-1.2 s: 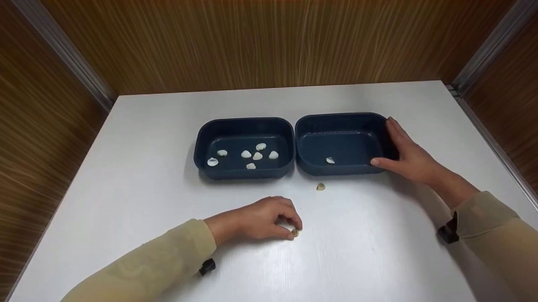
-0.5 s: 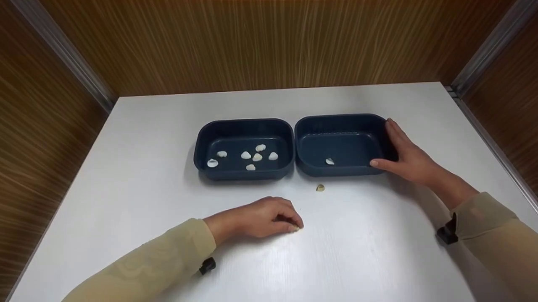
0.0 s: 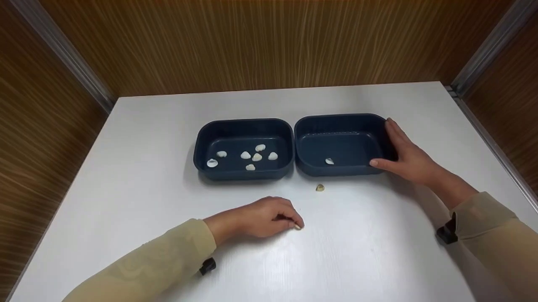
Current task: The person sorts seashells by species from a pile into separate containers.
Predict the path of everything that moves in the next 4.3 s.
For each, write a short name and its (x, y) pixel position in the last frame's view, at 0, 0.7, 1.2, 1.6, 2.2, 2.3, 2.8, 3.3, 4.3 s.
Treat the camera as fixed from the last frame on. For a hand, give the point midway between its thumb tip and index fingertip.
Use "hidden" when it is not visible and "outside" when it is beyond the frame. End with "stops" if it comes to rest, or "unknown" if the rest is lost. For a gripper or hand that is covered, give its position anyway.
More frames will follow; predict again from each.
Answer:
small brown seashell: (298, 228) (297, 230) (300, 221) (301, 208) (312, 171) (314, 162) (319, 140) (322, 135) (317, 159)
left hand: (303, 224) (303, 227) (302, 218) (306, 206) (317, 170) (318, 162) (324, 139) (327, 134) (334, 141)

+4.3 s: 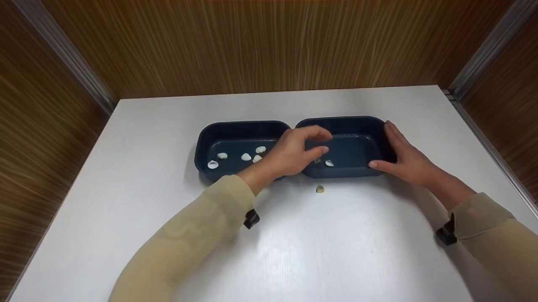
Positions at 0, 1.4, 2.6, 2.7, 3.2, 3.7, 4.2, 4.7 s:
small tan seashell: (319, 190) (319, 190) (319, 195) (319, 195) (320, 199) stops
left hand: (334, 143) (324, 194) (326, 195) (326, 195) (325, 198) stops

